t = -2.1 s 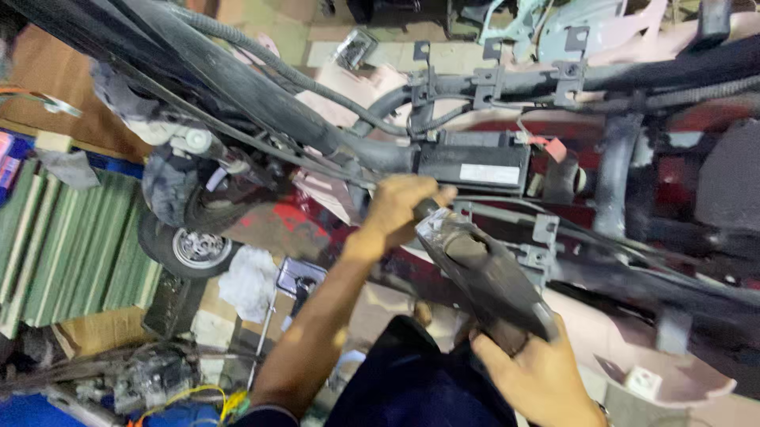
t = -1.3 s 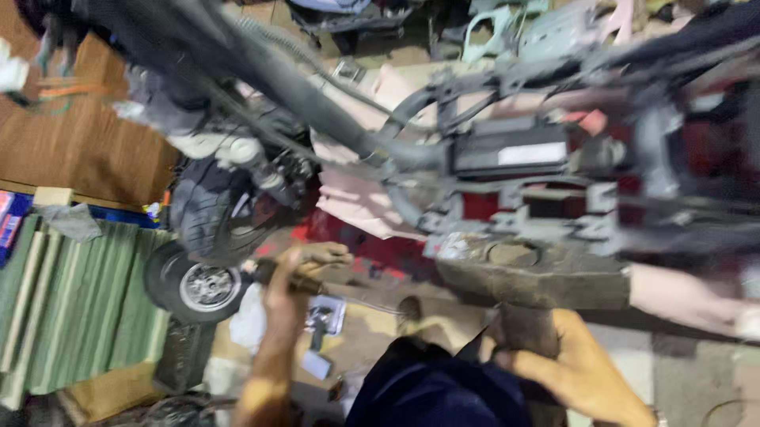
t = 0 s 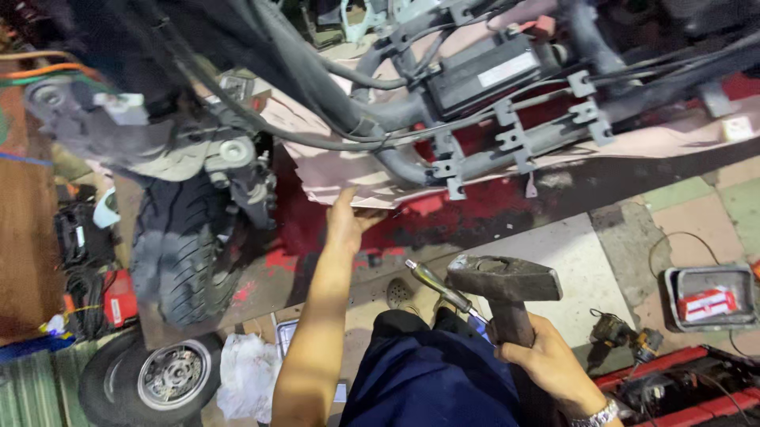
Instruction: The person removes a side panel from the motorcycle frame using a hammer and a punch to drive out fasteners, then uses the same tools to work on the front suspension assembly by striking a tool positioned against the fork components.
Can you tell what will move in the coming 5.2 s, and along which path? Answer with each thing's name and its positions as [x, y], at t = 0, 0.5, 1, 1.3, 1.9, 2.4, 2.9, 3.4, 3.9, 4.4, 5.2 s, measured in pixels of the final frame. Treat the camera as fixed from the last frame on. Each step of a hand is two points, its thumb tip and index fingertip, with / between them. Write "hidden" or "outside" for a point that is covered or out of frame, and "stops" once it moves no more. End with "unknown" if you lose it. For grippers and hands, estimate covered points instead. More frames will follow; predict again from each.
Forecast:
heavy hammer with wooden handle: [507, 292] [574, 291] [754, 330] outside outside outside [719, 258] outside outside outside outside
long impact screwdriver (punch): [442, 288] [503, 276] [653, 285] [703, 246] hidden hidden hidden outside outside outside outside
pink U-shaped fairing panel: [354, 178] [376, 226] [405, 273] [389, 298] [420, 281] [424, 278] [428, 301] [472, 307] [610, 318] outside outside
left hand: [353, 190]/[364, 188] [374, 274]/[375, 250] [420, 345]/[429, 332] [405, 363]/[420, 357] [412, 353]/[422, 343] [403, 359]/[423, 359] [424, 370]/[430, 359] [429, 346]/[437, 339] [565, 361]/[573, 358] outside outside
right hand: [501, 351]/[493, 332] [548, 347]/[545, 331] [679, 365]/[672, 351] [726, 324]/[713, 324] [723, 129]/[743, 121] [751, 162]/outside [757, 205]/outside [753, 339]/outside outside outside outside

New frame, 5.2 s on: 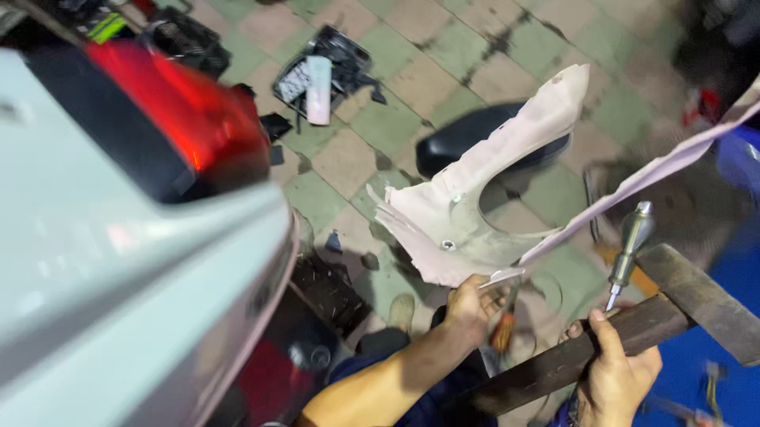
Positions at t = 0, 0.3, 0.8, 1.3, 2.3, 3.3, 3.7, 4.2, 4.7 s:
heavy hammer with wooden handle: [659, 318] [584, 91] outside outside [375, 254] outside outside outside outside
long impact screwdriver (punch): [627, 251] [540, 56] outside outside [386, 310] outside outside outside outside
pink U-shaped fairing panel: [465, 237] [403, 122] [218, 86] [126, 97] hidden hidden hidden hidden hidden
left hand: [485, 276]/[496, 275] [421, 168]/[435, 163] [261, 136]/[265, 128] [214, 142]/[220, 139] [408, 330]/[388, 325] outside outside outside outside
right hand: [596, 314]/[615, 313] [539, 119]/[554, 113] outside outside [422, 231]/[394, 253] outside outside outside outside

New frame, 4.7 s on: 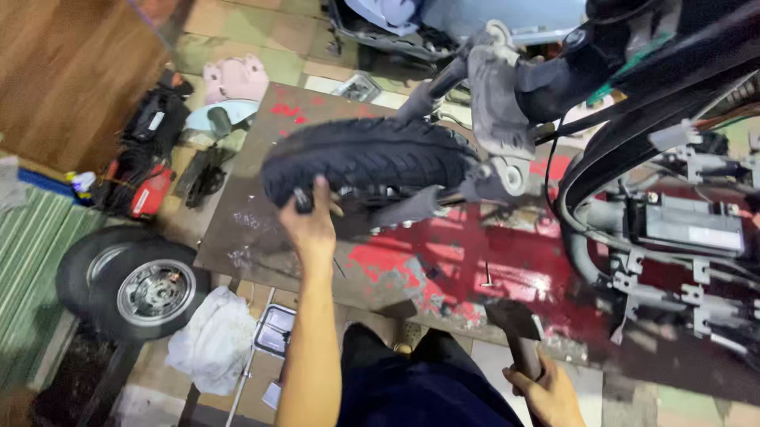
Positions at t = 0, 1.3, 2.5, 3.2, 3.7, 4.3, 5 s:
heavy hammer with wooden handle: [518, 330] outside [438, 409] [453, 423] outside [485, 401] [548, 400]
long impact screwdriver (punch): [306, 208] [451, 266] [456, 248] [482, 260] [505, 277] [518, 278] [581, 313]
scooter front wheel and fork: [374, 166] [385, 150] stops
left hand: [321, 177]/[328, 192] [473, 269]/[476, 250] [471, 251]/[483, 236] [524, 272]/[506, 262] [545, 284]/[520, 275] [555, 282]/[532, 273] [598, 319]/[594, 310]
right hand: [505, 371]/[516, 367] outside [396, 422]/[409, 425] [416, 393]/[432, 402] [422, 383]/[433, 382] [434, 375]/[439, 380] [486, 379]/[484, 384]

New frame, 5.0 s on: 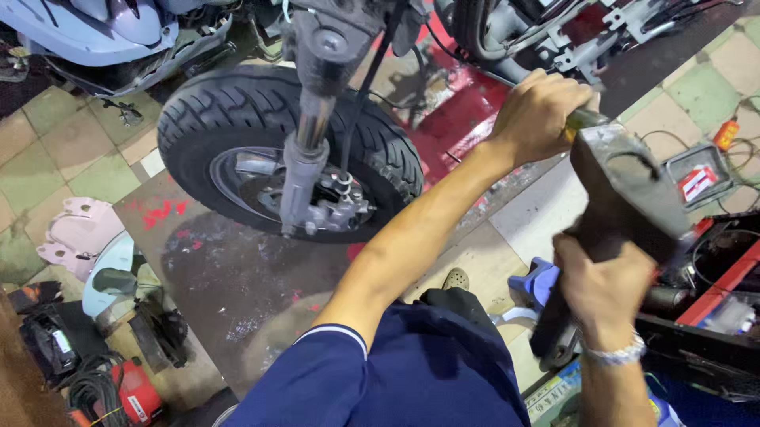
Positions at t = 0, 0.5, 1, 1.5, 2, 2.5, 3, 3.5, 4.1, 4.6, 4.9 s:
heavy hammer with wooden handle: [621, 208] [680, 192] [678, 186] [677, 197] [647, 206] [623, 224] [565, 214] [619, 231] [653, 250] [710, 248] [648, 198]
long impact screwdriver (punch): [576, 119] [586, 118] [540, 107] [542, 160] [524, 149] [538, 137] [522, 111] [532, 148] [528, 136] [535, 136] [543, 127]
left hand: [594, 110]/[583, 107] [597, 102]/[585, 103] [561, 89]/[541, 95] [564, 140]/[543, 143] [556, 119]/[531, 133] [572, 109]/[551, 121] [538, 108]/[528, 104] [560, 118]/[535, 130] [557, 104]/[537, 117] [561, 106]/[541, 118] [566, 98]/[542, 111]
right hand: [562, 241]/[565, 246] [611, 234]/[616, 231] [607, 233]/[609, 221] [611, 243]/[614, 237] [574, 252]/[577, 247] [569, 258]/[575, 249] [541, 254]/[545, 254] [564, 272]/[566, 270] [570, 285]/[584, 265] [609, 280]/[617, 273] [586, 239]/[590, 238]

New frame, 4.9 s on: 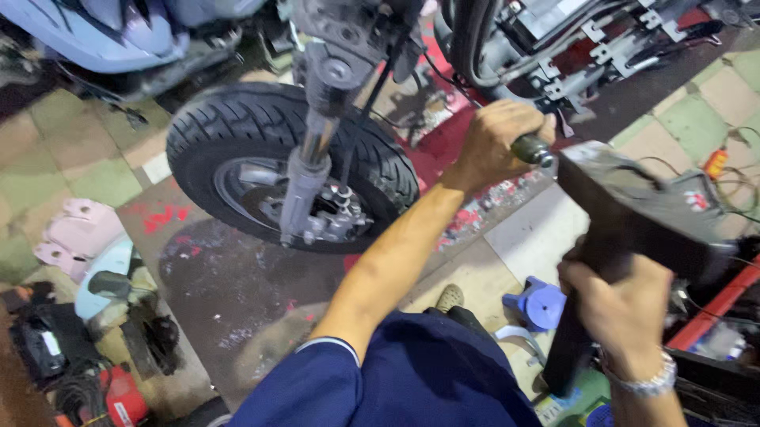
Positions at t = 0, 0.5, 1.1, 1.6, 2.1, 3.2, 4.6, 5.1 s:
heavy hammer with wooden handle: [623, 219] [682, 213] [657, 226] [628, 260] [591, 287] [575, 306] [521, 327] [503, 327]
long impact screwdriver (punch): [528, 148] [563, 104] [509, 209] [519, 210] [510, 222] [527, 212] [488, 231] [484, 228]
left hand: [550, 123]/[528, 133] [580, 93]/[572, 91] [532, 192]/[515, 193] [536, 204]/[526, 195] [521, 214]/[521, 202] [538, 203]/[537, 192] [499, 220]/[507, 210] [494, 220]/[501, 208]
right hand: [566, 256]/[570, 255] [625, 256]/[652, 232] [584, 273]/[589, 267] [553, 291]/[558, 288] [528, 301]/[536, 292] [510, 304]/[512, 292] [465, 317]/[470, 305] [452, 319]/[455, 309]

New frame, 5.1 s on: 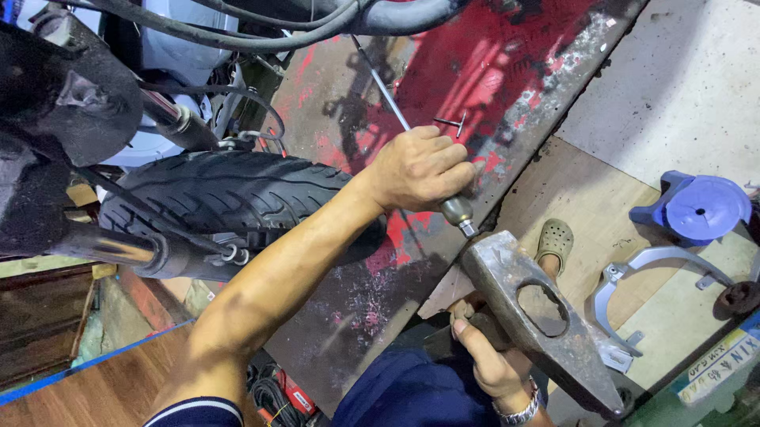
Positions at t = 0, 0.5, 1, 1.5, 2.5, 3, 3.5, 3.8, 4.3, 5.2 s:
heavy hammer with wooden handle: [537, 320] [499, 320] [495, 328] [496, 291] [507, 294] [477, 285] [444, 301] [460, 325] [461, 281] [498, 314]
long impact screwdriver (punch): [452, 205] [449, 214] [450, 210] [444, 205] [439, 191] [426, 195] [379, 191] [384, 194] [386, 151] [394, 194]
left hand: [466, 187]/[464, 170] [462, 187]/[465, 173] [459, 191]/[464, 173] [453, 190]/[462, 173] [446, 184]/[460, 165] [443, 173]/[438, 164] [373, 146]/[371, 131] [381, 150]/[375, 137] [373, 111]/[371, 97] [391, 155]/[383, 134]
right hand: [460, 324]/[462, 311] [476, 298]/[479, 282] [482, 300]/[490, 277] [498, 282]/[510, 253] [521, 285]/[514, 253] [483, 286]/[491, 258] [462, 297]/[469, 264] [481, 318]/[481, 283] [472, 292]/[477, 252] [496, 332]/[503, 293]

